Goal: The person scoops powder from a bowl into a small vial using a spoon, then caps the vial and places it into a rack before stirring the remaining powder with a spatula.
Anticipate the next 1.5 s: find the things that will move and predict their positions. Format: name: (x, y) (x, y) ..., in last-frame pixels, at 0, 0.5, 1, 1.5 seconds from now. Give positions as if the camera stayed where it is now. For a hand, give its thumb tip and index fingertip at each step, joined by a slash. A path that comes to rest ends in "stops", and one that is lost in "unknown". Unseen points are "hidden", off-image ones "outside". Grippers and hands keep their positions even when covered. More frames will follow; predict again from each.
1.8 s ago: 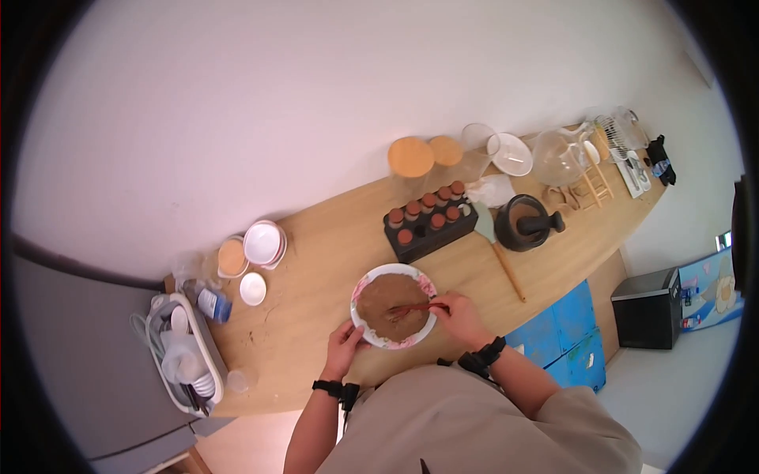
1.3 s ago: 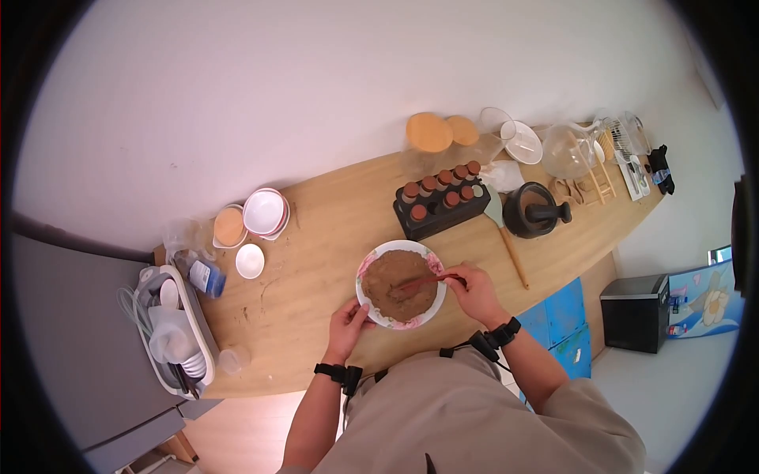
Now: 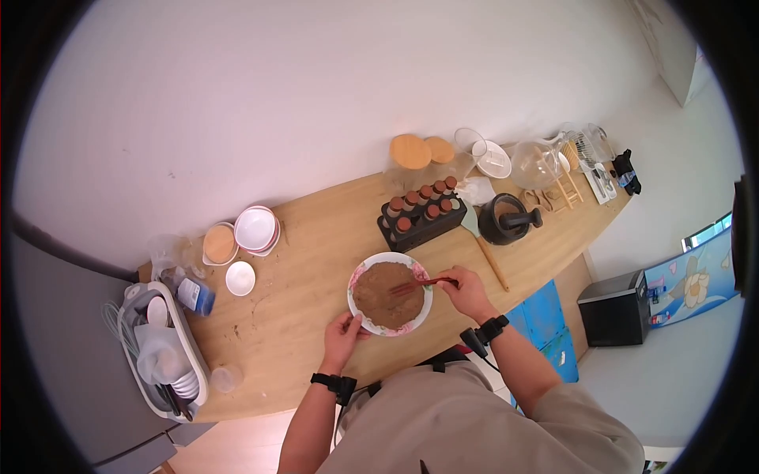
left hand: (359, 315)/(365, 315) (358, 315)/(365, 317) (352, 316)/(358, 319) (457, 273)/(442, 235)
right hand: (438, 285)/(436, 278) (462, 285)/(468, 266) (467, 274)/(470, 290) (440, 243)/(399, 263)

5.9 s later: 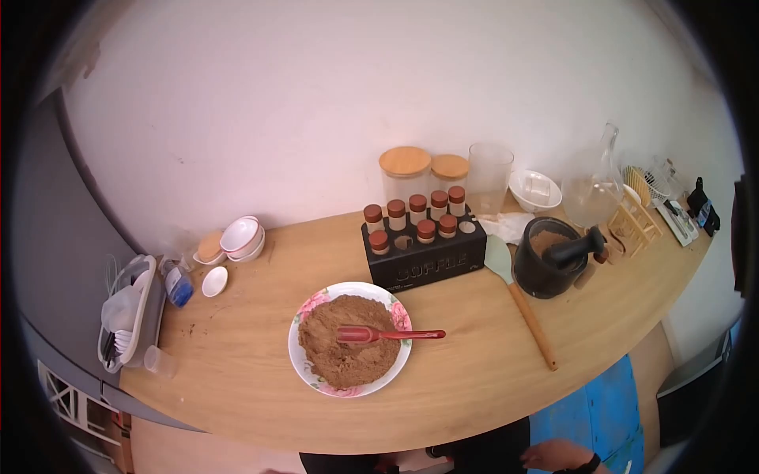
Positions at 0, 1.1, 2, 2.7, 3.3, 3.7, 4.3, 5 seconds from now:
red plastic scoop: (387, 335) (369, 337) (379, 320) (390, 325) hidden hidden hidden hidden
glass vial with brown cap: (374, 222) (357, 226) (327, 238) (306, 281) (375, 326) (377, 338) (378, 335) (375, 343)

